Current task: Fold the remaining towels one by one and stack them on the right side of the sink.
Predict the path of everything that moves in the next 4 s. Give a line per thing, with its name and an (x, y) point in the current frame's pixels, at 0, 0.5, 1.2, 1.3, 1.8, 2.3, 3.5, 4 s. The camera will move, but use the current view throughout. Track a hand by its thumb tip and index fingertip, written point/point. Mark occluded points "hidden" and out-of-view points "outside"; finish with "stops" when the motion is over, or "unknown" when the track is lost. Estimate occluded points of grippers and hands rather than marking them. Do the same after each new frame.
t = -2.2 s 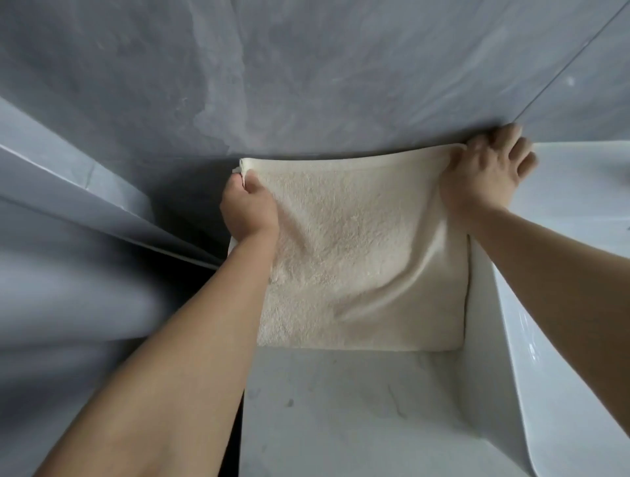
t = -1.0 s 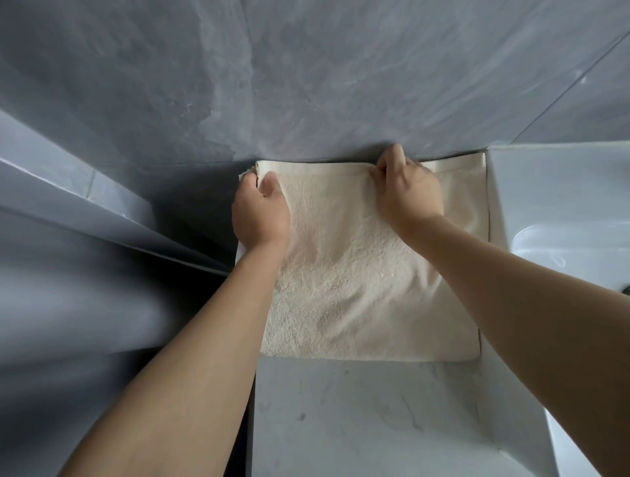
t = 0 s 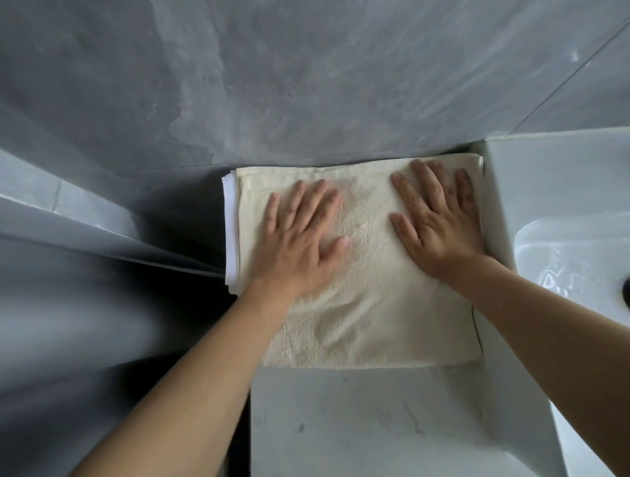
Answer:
cream towel: (362, 264) (363, 262) (357, 247) (357, 248) (357, 252) (361, 219) (353, 222) (342, 203)
left hand: (341, 234)/(329, 187) (337, 324)/(338, 277) (321, 358)/(334, 314) (298, 351)/(313, 310) (227, 273)/(236, 281) (231, 187)/(229, 188) (310, 217)/(296, 173) (367, 354)/(344, 299)
right hand: (398, 211)/(400, 174) (410, 304)/(414, 259) (423, 349)/(408, 305) (435, 339)/(421, 307) (518, 250)/(504, 239) (489, 155)/(485, 148) (392, 211)/(409, 166) (486, 365)/(499, 308)

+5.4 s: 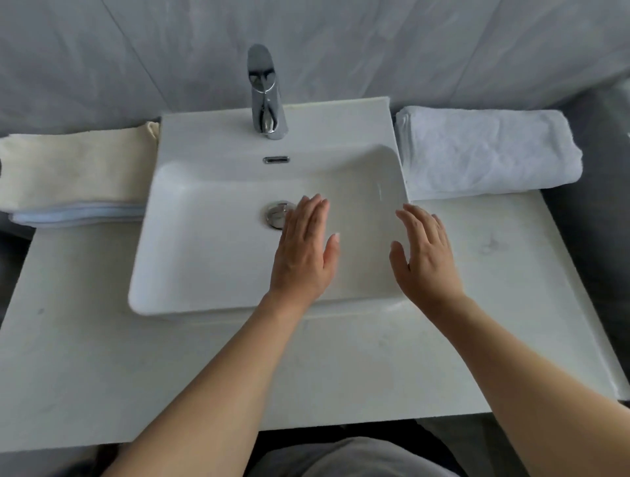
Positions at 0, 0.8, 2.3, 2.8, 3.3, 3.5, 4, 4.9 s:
cream towel: (77, 169) (77, 169) (77, 169) (77, 169) (105, 170) (109, 170) (126, 169) (135, 180)
left hand: (332, 231)/(321, 202) (442, 181)/(450, 137) (286, 198)/(281, 184) (47, 209)/(37, 195) (12, 190)/outside (7, 181)/(8, 180) (11, 102)/(29, 135) outside
right hand: (399, 242)/(401, 211) (498, 183)/(508, 141) (340, 199)/(334, 164) (106, 198)/(112, 191) (131, 182)/(122, 187) (131, 182)/(130, 179) (121, 151)/(125, 162) (96, 133)/(95, 131)

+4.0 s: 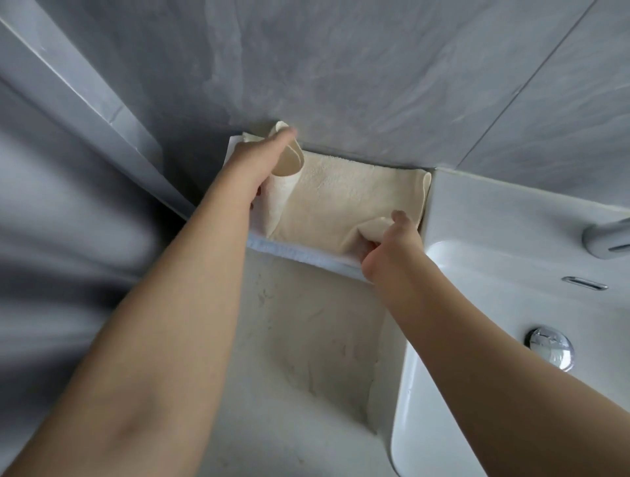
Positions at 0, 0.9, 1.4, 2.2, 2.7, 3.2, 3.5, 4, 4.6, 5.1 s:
cream towel: (337, 202) (368, 239) outside outside outside outside outside outside stops
white hand towel: (234, 148) (234, 148) (234, 148) (234, 148) (234, 148) (234, 148) (234, 148) (234, 148) (234, 148) (315, 205)
left hand: (299, 122)/(276, 150) (321, 214)/(332, 203) outside outside outside outside outside outside (389, 357)/(371, 315) (222, 227)/(214, 219)
right hand: (385, 209)/(378, 220) (438, 222)/(430, 214) outside outside outside outside outside outside (513, 395)/(500, 352) (334, 248)/(332, 246)

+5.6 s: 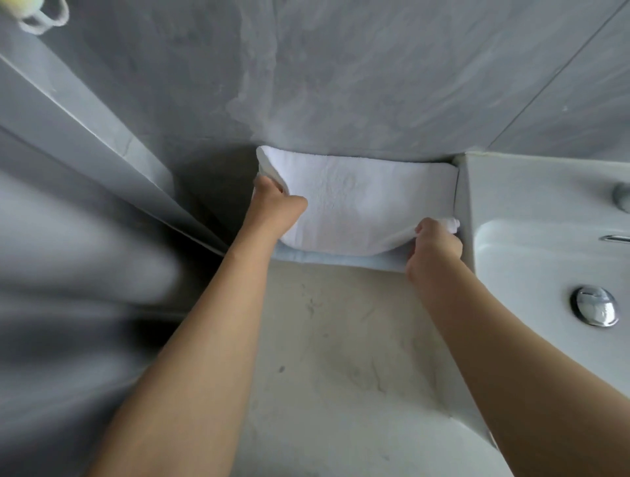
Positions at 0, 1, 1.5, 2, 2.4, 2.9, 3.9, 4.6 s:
white hand towel: (356, 204) (409, 243) outside outside outside outside outside outside
left hand: (299, 202)/(283, 193) (375, 220)/(361, 231) outside outside outside outside outside outside
right hand: (424, 224)/(428, 225) (506, 254)/(513, 257) outside outside outside outside outside outside

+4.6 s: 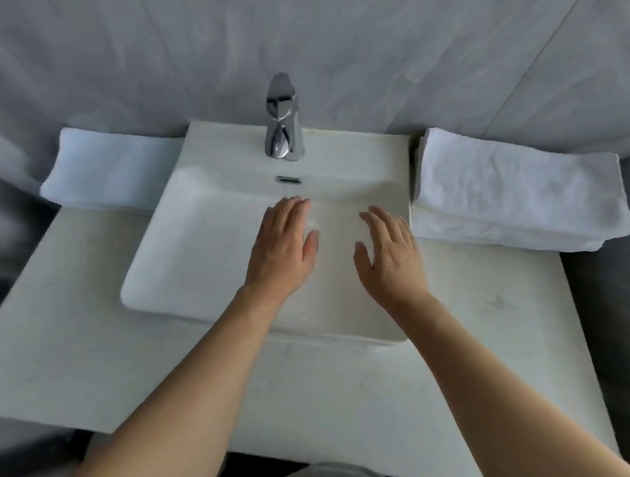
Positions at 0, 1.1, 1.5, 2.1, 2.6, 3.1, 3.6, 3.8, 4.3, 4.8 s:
light blue towel: (113, 169) (168, 180) (182, 186) (180, 186) (174, 192) (168, 195) (171, 194) (183, 201) (262, 256) (400, 256)
left hand: (312, 231)/(304, 206) (44, 200)/(41, 199) (50, 178)/(46, 179) (78, 166)/(64, 172) (70, 162)/(63, 144) (106, 157)/(110, 147) (36, 154)/(34, 158) (37, 163)/(29, 171) (154, 220)/(160, 218) (360, 205)/(348, 204)
right hand: (362, 246)/(364, 218) (125, 198)/(126, 196) unknown

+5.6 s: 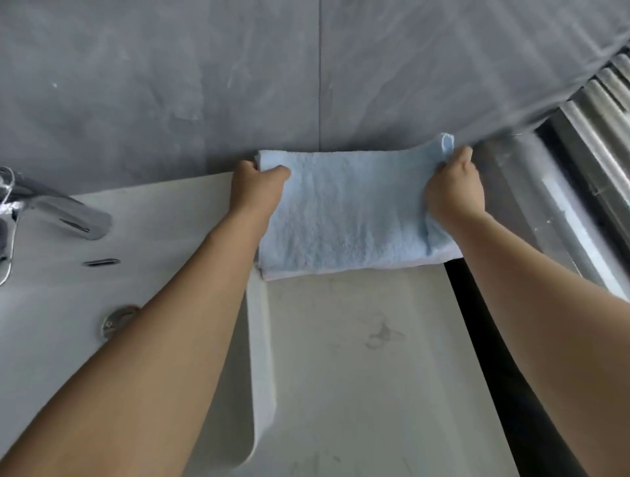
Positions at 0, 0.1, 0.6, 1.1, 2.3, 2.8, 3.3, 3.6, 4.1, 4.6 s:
light blue towel: (356, 208) (357, 208) (365, 200) (360, 206) hidden hidden hidden hidden hidden outside
gray towel: outside outside outside outside outside (8, 270) (31, 269) (40, 264) outside (31, 325)
left hand: (286, 169)/(278, 171) (272, 181)/(268, 179) (311, 194)/(299, 156) (311, 209)/(291, 178) outside outside outside outside outside outside
right hand: (450, 170)/(452, 160) (446, 175)/(448, 164) (395, 183)/(398, 147) (392, 200)/(408, 172) outside unknown

